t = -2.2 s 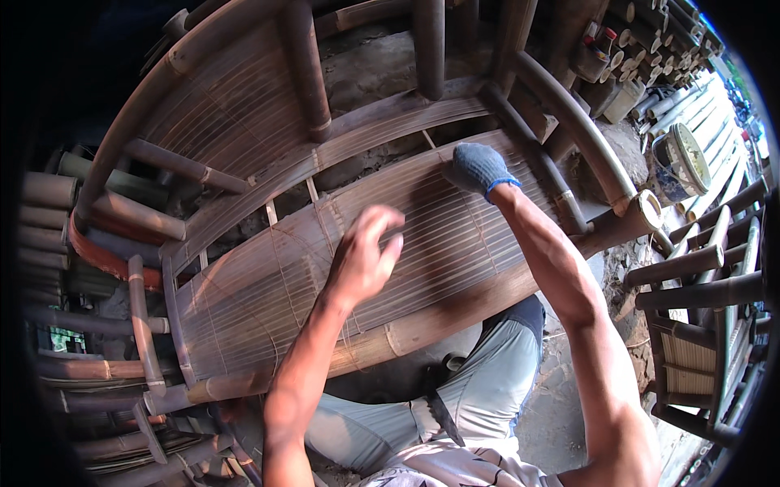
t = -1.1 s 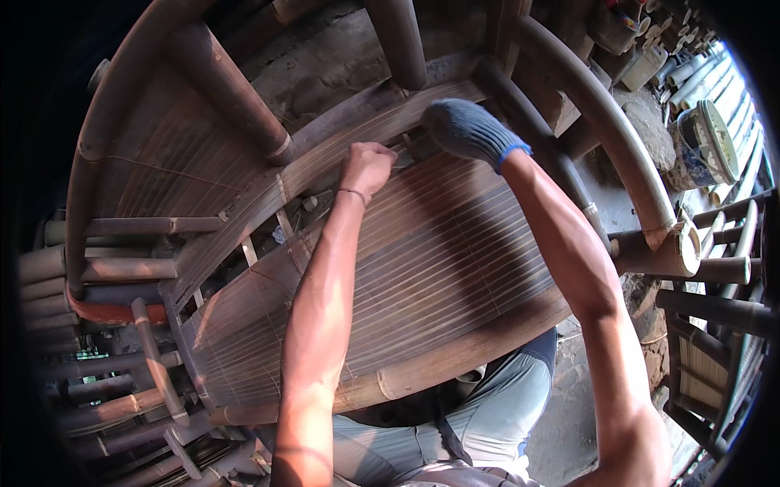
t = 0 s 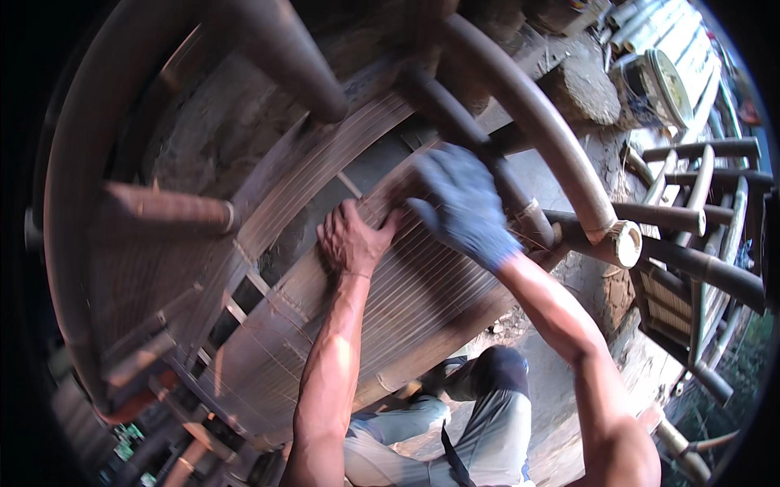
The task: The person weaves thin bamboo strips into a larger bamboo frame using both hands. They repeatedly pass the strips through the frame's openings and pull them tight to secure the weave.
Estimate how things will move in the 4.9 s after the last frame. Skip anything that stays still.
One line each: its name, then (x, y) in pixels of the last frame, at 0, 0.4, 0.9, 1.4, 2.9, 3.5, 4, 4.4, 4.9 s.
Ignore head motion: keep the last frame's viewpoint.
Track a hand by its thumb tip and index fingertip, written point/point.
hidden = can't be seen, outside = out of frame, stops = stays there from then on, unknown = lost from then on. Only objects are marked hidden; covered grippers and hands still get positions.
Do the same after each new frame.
bundle of orange binding strips: (132, 405) (132, 405) (132, 405) (132, 405) (132, 405) (132, 405) (122, 375) (128, 375) (120, 407)
left hand: (395, 212)/(354, 207) (388, 220)/(346, 211) (403, 226)/(358, 211) (417, 223)/(371, 211) (391, 228)/(354, 208) (185, 453)/(187, 450) (130, 398)/(128, 398) (132, 409)/(134, 406) (141, 466)/(143, 464)
right hand: (419, 201)/(426, 157) (378, 173)/(398, 175) (397, 194)/(393, 167) (402, 173)/(398, 166) (517, 202)/(505, 201) (469, 341)/(470, 331) (459, 443)/(474, 432) (485, 472)/(501, 466) outside

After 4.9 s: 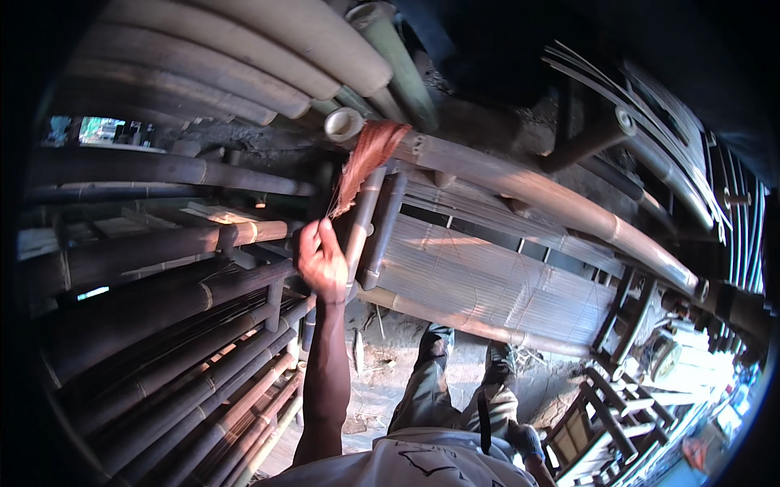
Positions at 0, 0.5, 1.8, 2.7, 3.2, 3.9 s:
thin orange binding strip: (331, 209) hidden hidden (575, 307) (568, 321) (558, 316)
left hand: (327, 223)/(322, 221) (464, 432)/(465, 427) (484, 279)/(478, 269) (555, 301)/(554, 302) (574, 292)/(575, 295) (575, 287)/(575, 288)
right hand: (509, 428)/(512, 437) (477, 372)/(435, 368) (607, 292)/(599, 292) (585, 300)/(576, 303) (568, 340)/(562, 340) (558, 359)/(552, 361)

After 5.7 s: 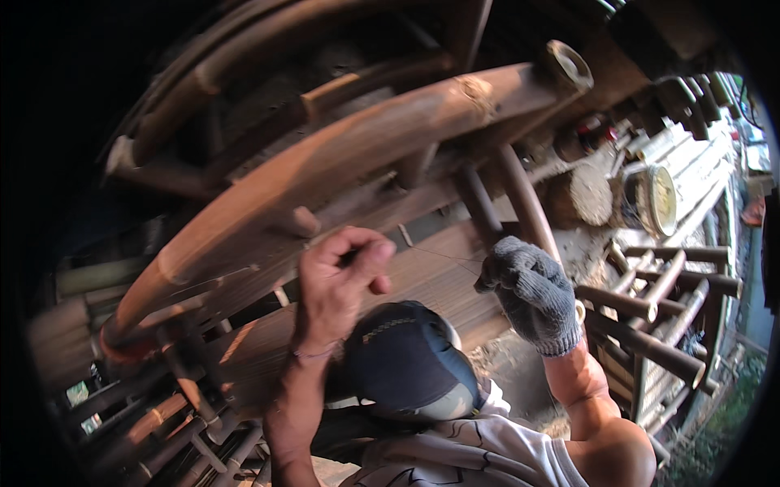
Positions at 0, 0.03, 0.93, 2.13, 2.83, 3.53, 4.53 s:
thin orange binding strip: (433, 256) (428, 259) (395, 259) (368, 223) (374, 238) (378, 229) (377, 228)
left hand: (386, 243)/(385, 246) (387, 244)/(386, 247) (368, 259)/(371, 268) (363, 238)/(358, 222) (356, 244)/(366, 240) (356, 242)/(373, 222) (368, 240)/(364, 226)
right hand: (526, 284)/(504, 281) (515, 280)/(491, 277) (438, 259)/(434, 245) (390, 250)/(389, 238) (400, 262)/(376, 195) (401, 255)/(405, 243) (403, 229)/(386, 207)

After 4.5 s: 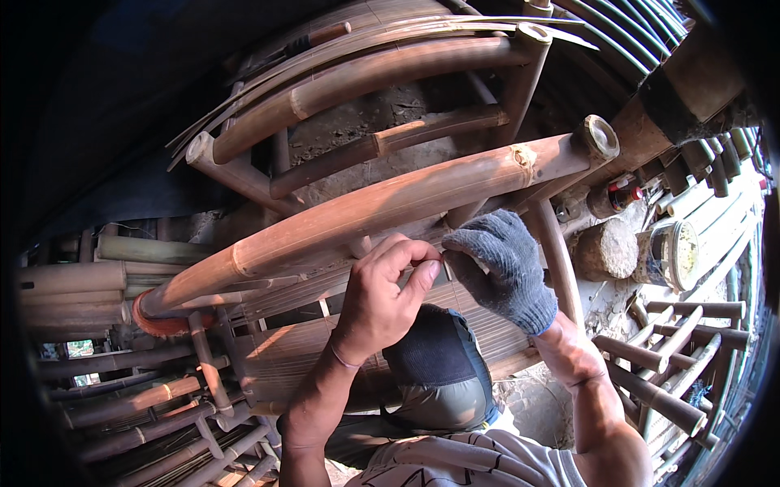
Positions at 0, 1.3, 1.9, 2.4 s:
thin orange binding strip: (441, 254) (359, 283) (530, 267) hidden
left hand: (433, 263)/(431, 252) (269, 312)/(276, 322) (523, 257)/(519, 260) (407, 276)/(407, 268)
right hand: (459, 259)/(452, 239) (657, 188)/(652, 187) (504, 259)/(516, 212) (535, 414)/(542, 406)

